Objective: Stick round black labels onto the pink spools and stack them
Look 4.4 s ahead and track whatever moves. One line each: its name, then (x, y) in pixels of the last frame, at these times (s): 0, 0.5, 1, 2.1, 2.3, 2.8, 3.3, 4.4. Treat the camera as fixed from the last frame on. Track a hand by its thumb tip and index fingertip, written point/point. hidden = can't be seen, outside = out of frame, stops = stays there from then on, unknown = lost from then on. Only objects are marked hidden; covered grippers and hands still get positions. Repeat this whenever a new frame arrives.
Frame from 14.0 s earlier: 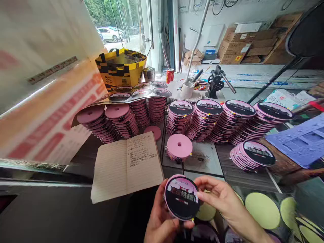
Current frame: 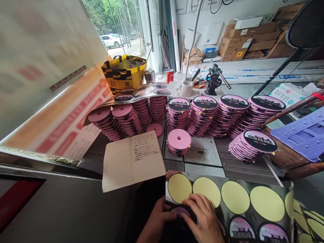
pink spool: (179, 139) (179, 139) (179, 139) (179, 139) (179, 139) (178, 142) (176, 164) (180, 182)
round black label: (180, 215) (187, 218) (187, 218) (201, 213) (189, 140) (180, 138) (178, 159) (180, 181)
glossy label sheet with yellow circles: (228, 209) (226, 208) (227, 208) (222, 207) (217, 199) (217, 182) hidden hidden
left hand: (178, 218)/(178, 201) (179, 204)/(178, 194) (181, 205)/(181, 195) (168, 204)/(163, 187) (163, 184)/(168, 177) (173, 146)/(171, 133) (169, 166)/(164, 152) (181, 208)/(170, 166)
right hand: (185, 210)/(182, 203) (185, 208)/(185, 213) (185, 208)/(186, 216) (214, 201)/(208, 205) (200, 137)/(203, 134) (188, 135)/(189, 133) (188, 153)/(187, 150) (187, 169)/(187, 166)

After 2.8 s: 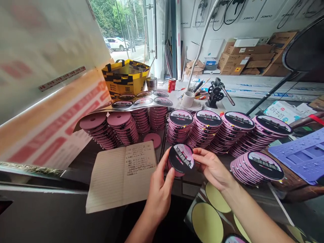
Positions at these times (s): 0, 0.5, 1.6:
pink spool: (179, 162) (176, 190) (180, 216)
round black label: (181, 158) (179, 186) (181, 217)
left hand: (174, 167)/(172, 150) (168, 193)/(163, 172) outside/(168, 191)
right hand: (191, 155)/(191, 152) (191, 179)/(189, 173) (190, 202)/(189, 195)

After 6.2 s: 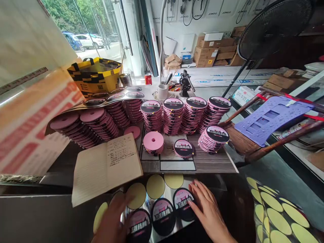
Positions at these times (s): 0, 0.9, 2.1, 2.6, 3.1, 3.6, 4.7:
pink spool: (153, 140) (153, 140) (154, 143) (152, 170) (157, 180) (157, 182) (156, 184)
round black label: (184, 204) (186, 202) (150, 140) (148, 168) (153, 179) (153, 182) (151, 183)
glossy label sheet with yellow circles: (152, 209) (144, 203) (123, 199) stops
left hand: (136, 205)/(140, 194) (182, 191)/(184, 182) (143, 146)/(142, 137) (144, 172)/(140, 158) (145, 202)/(143, 166) (149, 202)/(143, 167) (148, 196)/(142, 169)
right hand: (189, 200)/(188, 185) (185, 188)/(182, 186) (157, 135)/(160, 134) (154, 158)/(158, 156) (159, 167)/(162, 166) (160, 170)/(162, 169) (159, 171)/(160, 170)

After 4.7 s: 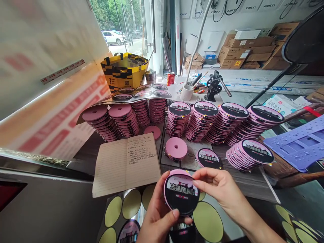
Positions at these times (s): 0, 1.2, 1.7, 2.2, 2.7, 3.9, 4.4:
pink spool: (181, 193) (179, 190) (179, 189) (183, 191) (185, 189) (187, 190) (189, 189)
round black label: (181, 194) (180, 191) (182, 190) (184, 190) (186, 188) (188, 189) (190, 187)
left hand: (180, 209)/(169, 174) (177, 206)/(167, 175) (180, 205)/(171, 177) (182, 185)/(172, 172) (185, 184)/(176, 172) (188, 185)/(184, 176) (196, 191)/(187, 176)
right hand: (191, 182)/(191, 181) (189, 181)/(189, 180) (189, 177)/(189, 176) (195, 182)/(193, 174) (187, 191)/(192, 178) (194, 182)/(193, 175) (197, 182)/(197, 176)

